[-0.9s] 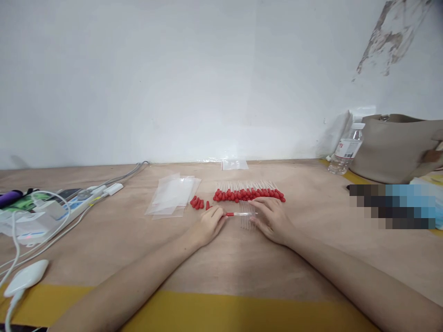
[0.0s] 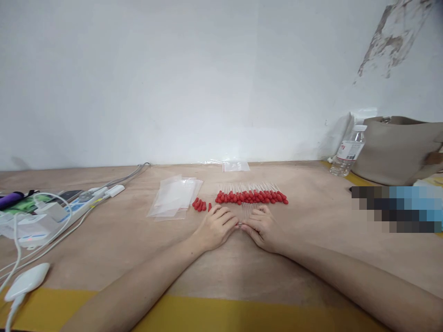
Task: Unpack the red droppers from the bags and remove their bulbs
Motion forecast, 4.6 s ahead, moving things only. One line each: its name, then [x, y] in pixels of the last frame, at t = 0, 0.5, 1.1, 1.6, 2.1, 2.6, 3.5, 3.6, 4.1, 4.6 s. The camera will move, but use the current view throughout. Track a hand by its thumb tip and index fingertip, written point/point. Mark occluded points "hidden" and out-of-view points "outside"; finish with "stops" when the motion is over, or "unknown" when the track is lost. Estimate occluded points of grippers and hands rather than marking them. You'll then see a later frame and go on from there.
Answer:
red dropper bulb: [236, 224] [235, 227] [211, 204] [191, 194] [193, 200] [193, 201] stops
clear glass dropper tube: [243, 224] [242, 227] [246, 209] [242, 211] [242, 215] hidden hidden hidden hidden hidden
red dropper bulb: hidden hidden hidden hidden [217, 199] [219, 203] [224, 212] [227, 215] [233, 219] [230, 225]
clear glass dropper tube: hidden hidden hidden hidden hidden hidden [238, 212] [240, 215] [240, 219] [238, 225]
left hand: [237, 227]/[238, 224] [236, 229]/[231, 229] [211, 206]/[214, 209] [193, 195]/[195, 192] [194, 194]/[193, 202] [214, 198]/[211, 196] [222, 214]/[218, 214] [224, 217]/[220, 217] [235, 222]/[238, 218] [231, 225]/[229, 229]
right hand: [244, 225]/[244, 230] [247, 227]/[245, 228] [257, 215]/[249, 207] [243, 213]/[244, 217] [240, 212]/[242, 217] [235, 229]/[240, 220] [243, 216]/[244, 196] [241, 219]/[239, 206] [242, 219]/[239, 220] [242, 226]/[237, 228]

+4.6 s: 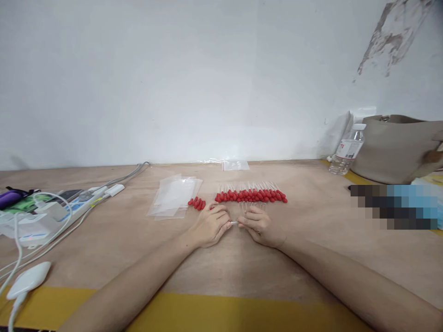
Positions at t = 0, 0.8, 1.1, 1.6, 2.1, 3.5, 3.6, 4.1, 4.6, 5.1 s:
red dropper bulb: [229, 223] [190, 189] [189, 193] [191, 197] hidden hidden hidden hidden hidden hidden
clear glass dropper tube: [237, 223] [244, 201] [241, 208] [239, 217] hidden hidden hidden hidden hidden hidden
red dropper bulb: hidden hidden hidden hidden [218, 194] [235, 219] [235, 221] [233, 224] [207, 198] [193, 195]
clear glass dropper tube: hidden hidden hidden hidden hidden [241, 219] [241, 222] [241, 225] [246, 213] [237, 206]
left hand: [230, 223]/[228, 227] [190, 190]/[195, 186] [194, 194]/[192, 189] [196, 191]/[196, 195] [225, 193]/[219, 196] [236, 223]/[236, 223] [237, 224]/[234, 225] [236, 226]/[231, 230] [205, 200]/[209, 200] [197, 195]/[199, 196]
right hand: [241, 225]/[237, 226] [251, 204]/[243, 198] [243, 208]/[240, 211] [231, 225]/[237, 219] [234, 219]/[237, 212] [241, 221]/[240, 222] [242, 222]/[241, 224] [251, 224]/[245, 227] [254, 216]/[249, 212] [238, 209]/[237, 211]

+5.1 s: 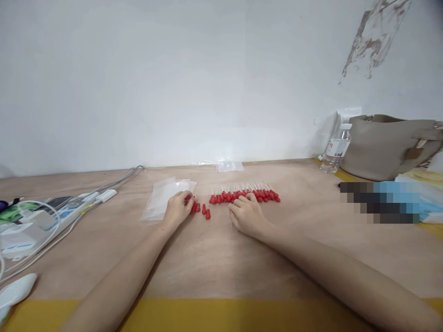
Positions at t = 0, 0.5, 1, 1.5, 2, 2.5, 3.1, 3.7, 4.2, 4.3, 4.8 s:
clear glass dropper tube: [232, 207] [231, 218] [231, 216] [230, 217] [230, 217] [230, 217] hidden hidden hidden hidden hidden
red dropper bulb: hidden hidden hidden [213, 200] [213, 198] [208, 203] [223, 222] [228, 226] [226, 228] [212, 220] [184, 194]
clear glass dropper tube: hidden hidden hidden hidden hidden [219, 194] [235, 223] [234, 226] [235, 228] [253, 215] [241, 210]
left hand: [192, 198]/[194, 199] [192, 199]/[194, 202] [194, 199]/[193, 202] [191, 198]/[193, 201] [215, 201]/[208, 199] [210, 204]/[208, 204] [225, 226]/[227, 215] [229, 227]/[229, 230] [225, 227]/[223, 232] [217, 220]/[216, 227] [186, 195]/[189, 186]
right hand: [232, 210]/[232, 212] [222, 229]/[232, 222] [227, 220]/[230, 212] [241, 221]/[242, 217] [240, 223]/[241, 222] [244, 216]/[241, 204] [235, 225]/[233, 221] [238, 227]/[240, 229] [247, 227]/[242, 228] [253, 217]/[246, 217] [243, 210]/[240, 212]

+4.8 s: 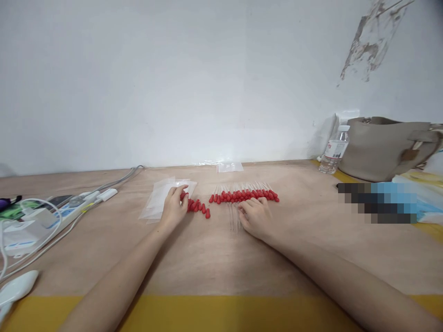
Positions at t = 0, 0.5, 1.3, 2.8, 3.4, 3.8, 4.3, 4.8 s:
clear glass dropper tube: [240, 209] [234, 217] hidden hidden hidden hidden hidden hidden
red dropper bulb: hidden hidden [215, 196] [228, 217] [230, 221] [229, 226] [187, 190] [188, 199]
clear glass dropper tube: hidden hidden hidden [240, 218] [235, 221] [236, 226] [244, 200] [231, 208]
left hand: [185, 195]/[188, 186] [191, 199]/[194, 200] [221, 198]/[220, 195] [230, 223]/[233, 211] [231, 224]/[229, 225] [230, 226]/[228, 230] [187, 193]/[192, 188] [193, 200]/[191, 201]
right hand: [241, 210]/[239, 211] [231, 232]/[232, 219] [236, 231]/[234, 216] [240, 218]/[236, 215] [240, 222]/[238, 223] [244, 224]/[240, 224] [255, 208]/[245, 198] [233, 206]/[232, 208]

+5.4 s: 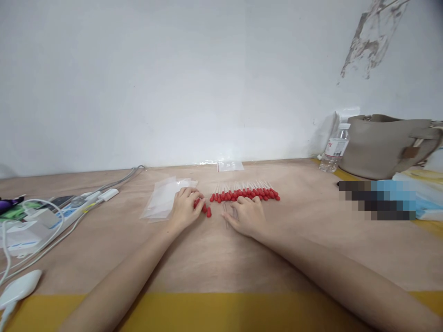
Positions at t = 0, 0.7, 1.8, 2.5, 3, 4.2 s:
red dropper bulb: [213, 198] [213, 193] [230, 222] [229, 230] [185, 190] hidden
clear glass dropper tube: hidden [218, 186] [237, 222] [237, 229] [243, 206] [242, 213]
left hand: [203, 199]/[203, 200] [216, 191]/[214, 195] [232, 224]/[235, 221] [231, 231]/[227, 235] [185, 194]/[190, 187] [208, 195]/[207, 195]
right hand: [224, 213]/[233, 210] [255, 210]/[254, 213] [242, 223]/[243, 228] [245, 230]/[242, 229] [252, 209]/[244, 206] [243, 208]/[247, 209]

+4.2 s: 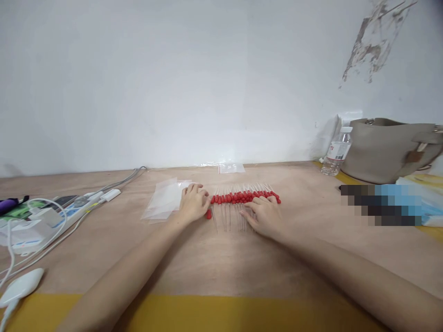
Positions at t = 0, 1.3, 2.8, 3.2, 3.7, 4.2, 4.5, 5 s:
red dropper bulb: [211, 200] [228, 219] [188, 195] [188, 202] hidden hidden hidden hidden
clear glass dropper tube: hidden [240, 221] [232, 209] [216, 216] [215, 219] hidden hidden hidden
red dropper bulb: hidden hidden hidden hidden [217, 200] [215, 198] [217, 209] [228, 224]
clear glass dropper tube: hidden hidden hidden hidden hidden hidden [230, 208] [236, 226]
left hand: [209, 197]/[208, 197] [228, 223]/[229, 216] [190, 195]/[189, 186] [195, 200]/[192, 200] [209, 196]/[205, 197] [216, 190]/[213, 192] [216, 210]/[213, 213] [230, 230]/[232, 223]
right hand: [243, 210]/[247, 212] [241, 222]/[240, 224] [239, 212]/[234, 213] [216, 220]/[216, 217] [229, 225]/[233, 218] [255, 217]/[253, 213] [252, 219]/[250, 202] [241, 226]/[239, 228]

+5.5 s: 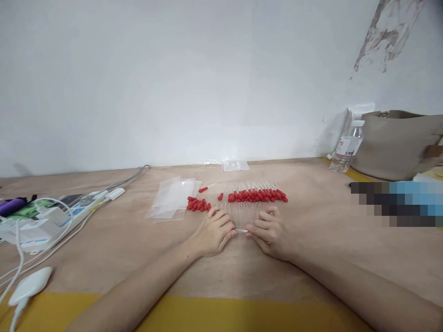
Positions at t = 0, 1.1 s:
red dropper bulb: [233, 231] [192, 199]
clear glass dropper tube: [242, 231] [236, 214]
left hand: [235, 231]/[233, 234] [200, 197]/[198, 199]
right hand: [249, 232]/[246, 232] [237, 212]/[238, 215]

